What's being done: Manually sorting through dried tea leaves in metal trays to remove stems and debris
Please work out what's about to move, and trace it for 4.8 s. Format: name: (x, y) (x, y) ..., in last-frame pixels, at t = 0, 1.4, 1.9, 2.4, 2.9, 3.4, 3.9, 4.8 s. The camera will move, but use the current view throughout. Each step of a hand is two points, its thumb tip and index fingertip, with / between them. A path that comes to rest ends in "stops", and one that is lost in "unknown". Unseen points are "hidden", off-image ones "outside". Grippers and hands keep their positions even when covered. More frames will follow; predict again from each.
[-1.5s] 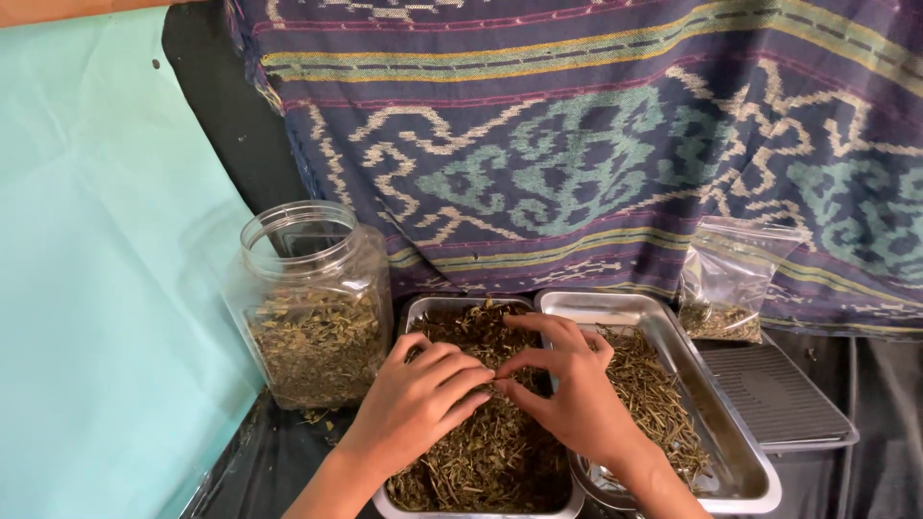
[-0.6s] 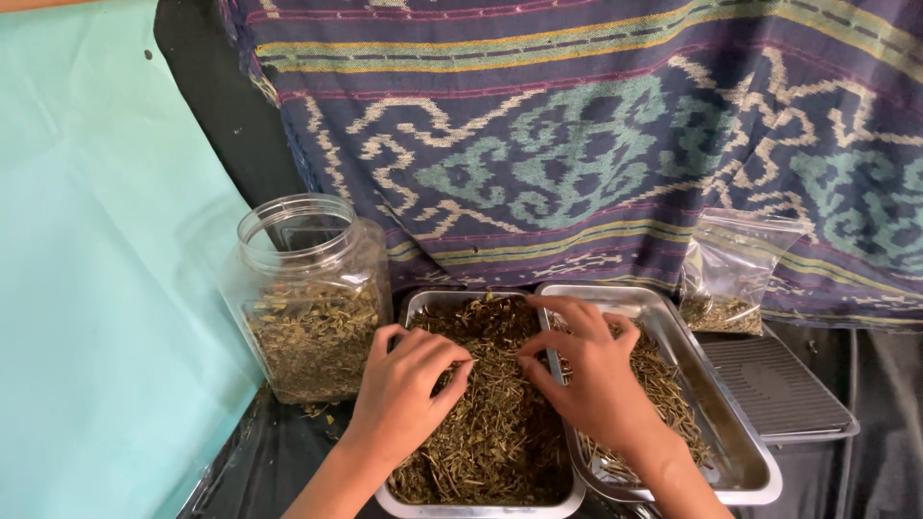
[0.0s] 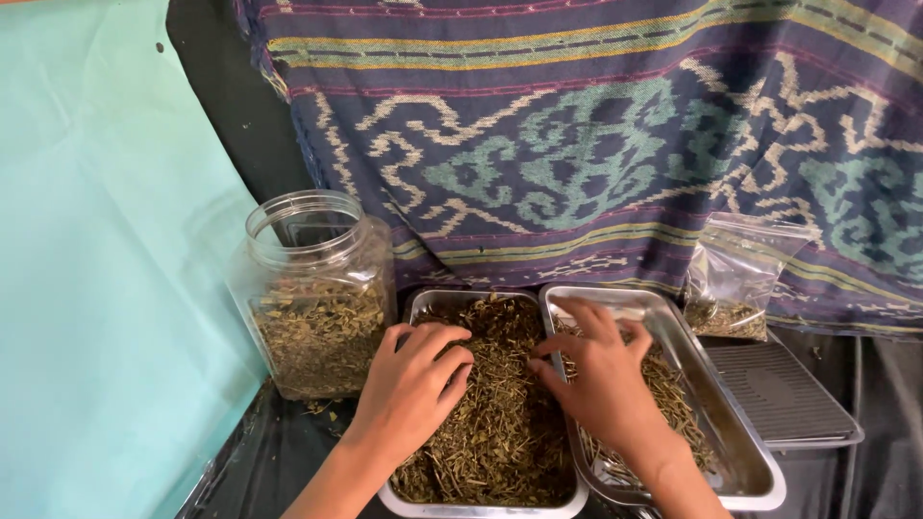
dried tea stem: hidden (493, 371) (521, 349) hidden hidden hidden hidden hidden
left hand: (467, 366)/(467, 363) (481, 374)/(480, 365) (477, 374)/(477, 374) (476, 379)/(479, 376) (468, 371)/(473, 362) (451, 375)/(427, 374) (461, 366)/(466, 346) (439, 350)/(462, 333)
right hand: (534, 372)/(534, 356) (510, 380)/(503, 378) (529, 354)/(519, 349) (532, 381)/(528, 379) (563, 355)/(565, 339) (597, 331)/(604, 325) (503, 428)/(500, 396) (459, 478)/(463, 479)

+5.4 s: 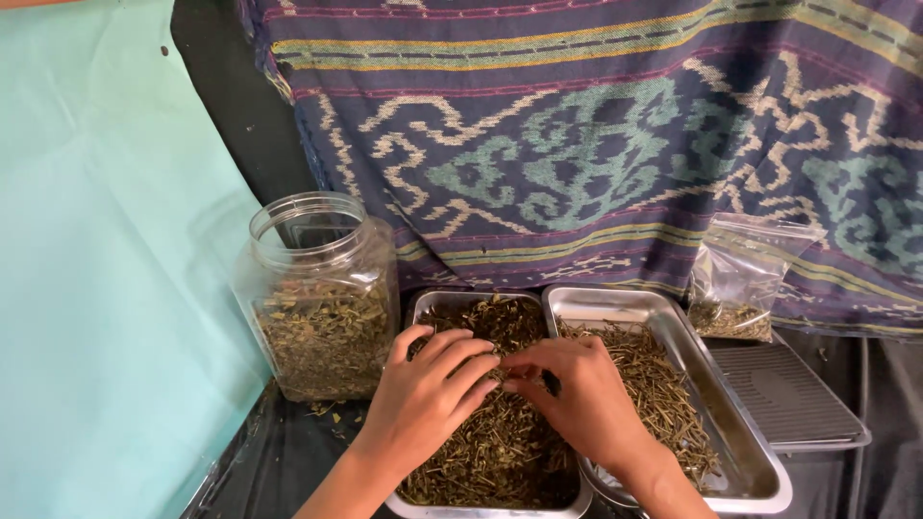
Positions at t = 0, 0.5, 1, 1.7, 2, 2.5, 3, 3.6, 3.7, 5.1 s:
left hand: (491, 381)/(495, 360) (479, 379)/(486, 369) (472, 374)/(478, 370) (467, 371)/(472, 363) (467, 372)/(472, 367) (466, 375)/(473, 367) (465, 374)/(472, 367) (469, 373)/(474, 366) (471, 375)/(475, 369) (484, 383)/(484, 375)
right hand: (502, 389)/(501, 366) (505, 381)/(506, 372) (570, 343)/(571, 337) (495, 404)/(495, 402) (572, 355)/(566, 351) (527, 397)/(520, 396) (555, 361)/(551, 352) (527, 385)/(519, 376) (524, 386)/(523, 384) (501, 383)/(495, 377)

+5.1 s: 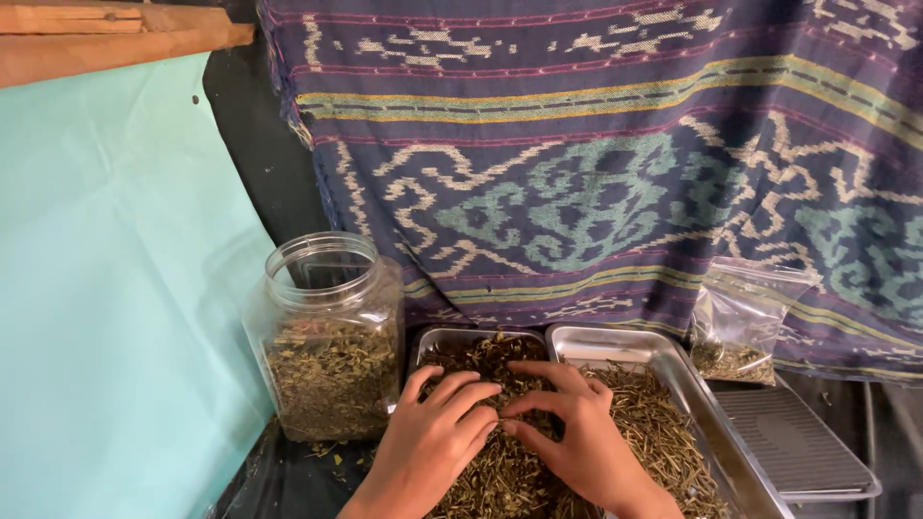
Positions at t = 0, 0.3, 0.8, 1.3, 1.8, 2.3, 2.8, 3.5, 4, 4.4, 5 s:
dried tea stem: (500, 418) (532, 395) hidden hidden hidden hidden hidden hidden hidden hidden hidden
dried tea leaf: hidden hidden hidden hidden hidden (499, 410) (455, 339) hidden hidden hidden hidden
dried tea stem: hidden hidden hidden hidden hidden hidden hidden hidden hidden (506, 427) (519, 400)
left hand: (489, 427)/(490, 418) (482, 419)/(488, 406) (477, 413)/(479, 410) (476, 407)/(477, 404) (468, 397)/(469, 394) (493, 419)/(489, 409) (445, 348)/(448, 328) (454, 336)/(454, 319) (479, 399)/(485, 391) (466, 388)/(472, 383) (501, 422)/(508, 385)
right hand: (507, 428)/(501, 421) (534, 404)/(532, 398) (552, 401)/(551, 390) (503, 443)/(501, 439) (475, 452)/(467, 444) (511, 411)/(506, 411) (514, 405)/(507, 397) (513, 422)/(512, 409) (517, 429)/(510, 427) (508, 435)/(509, 432) (520, 410)/(516, 412)

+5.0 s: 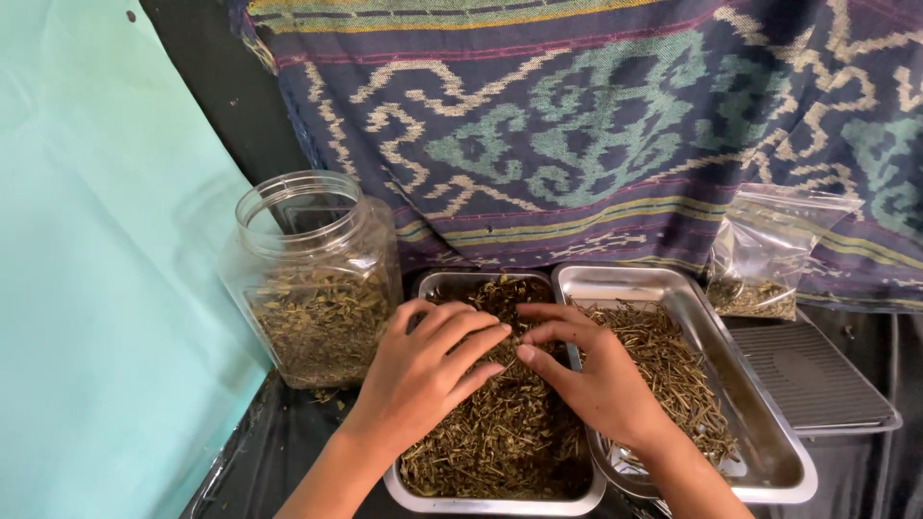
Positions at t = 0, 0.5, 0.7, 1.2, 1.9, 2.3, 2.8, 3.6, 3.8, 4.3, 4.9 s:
left hand: (500, 364)/(506, 325) (503, 364)/(496, 335) (492, 356)/(495, 350) (491, 358)/(490, 351) (474, 350)/(479, 342) (471, 342)/(473, 337) (472, 341)/(472, 339) (463, 331)/(464, 327) (462, 330)/(463, 326) (461, 332)/(462, 330) (466, 335)/(466, 334)
right hand: (520, 351)/(516, 353) (513, 355)/(507, 359) (517, 351)/(508, 354) (504, 365)/(500, 345) (617, 319)/(620, 324) (506, 425)/(522, 332) (527, 434)/(520, 396) (484, 447)/(493, 334) (474, 454)/(474, 323) (484, 415)/(487, 369) (518, 348)/(525, 345)

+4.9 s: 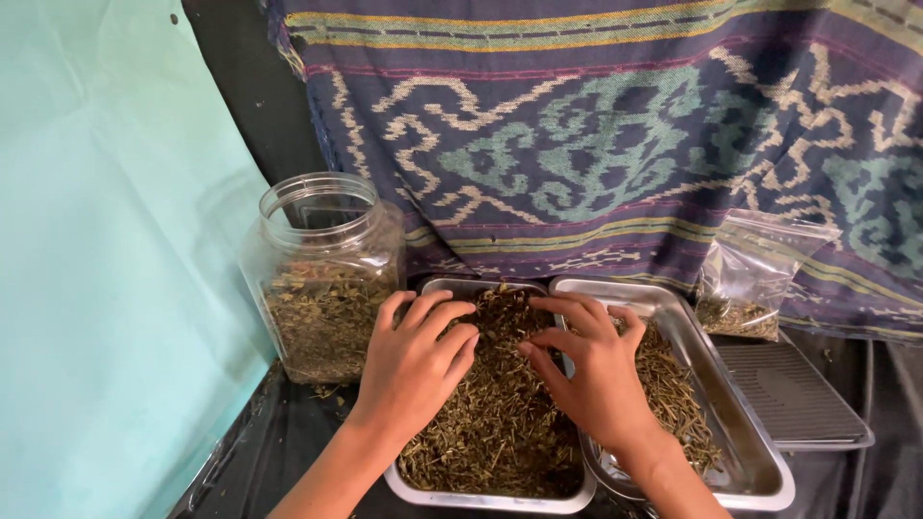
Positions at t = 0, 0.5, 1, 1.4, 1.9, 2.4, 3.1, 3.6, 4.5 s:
dried tea stem: hidden hidden (513, 365) (510, 365) (598, 329) hidden hidden hidden hidden
left hand: (472, 334)/(473, 334) (475, 340)/(478, 337) (501, 372)/(502, 368) (499, 366)/(505, 356) (482, 352)/(488, 344) (481, 349)/(484, 342) (482, 348)/(483, 342) (486, 352)/(489, 345) (489, 356)/(490, 348)
right hand: (521, 350)/(527, 348) (518, 380)/(519, 376) (521, 369)/(518, 370) (518, 372)/(517, 367) (597, 337)/(607, 337) (532, 391)/(545, 394) (517, 429)/(518, 426) (537, 363)/(536, 369) (538, 412)/(542, 413)

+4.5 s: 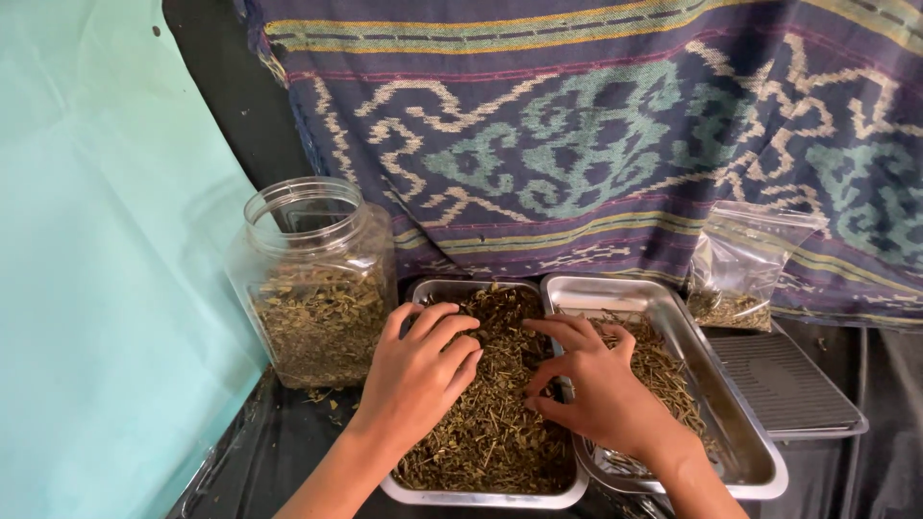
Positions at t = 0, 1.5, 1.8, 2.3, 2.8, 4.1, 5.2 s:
dried tea stem: hidden (522, 348) (512, 365) (602, 322) hidden hidden hidden
left hand: (476, 353)/(477, 344) (497, 369)/(498, 369) (501, 372)/(503, 361) (471, 345)/(474, 342) (478, 354)/(482, 343) (492, 372)/(495, 367) (462, 341)/(465, 338)
right hand: (527, 406)/(531, 408) (529, 354)/(523, 346) (519, 368)/(519, 364) (609, 331)/(608, 328) (509, 421)/(507, 400) (510, 387)/(507, 364) (502, 389)/(503, 383)

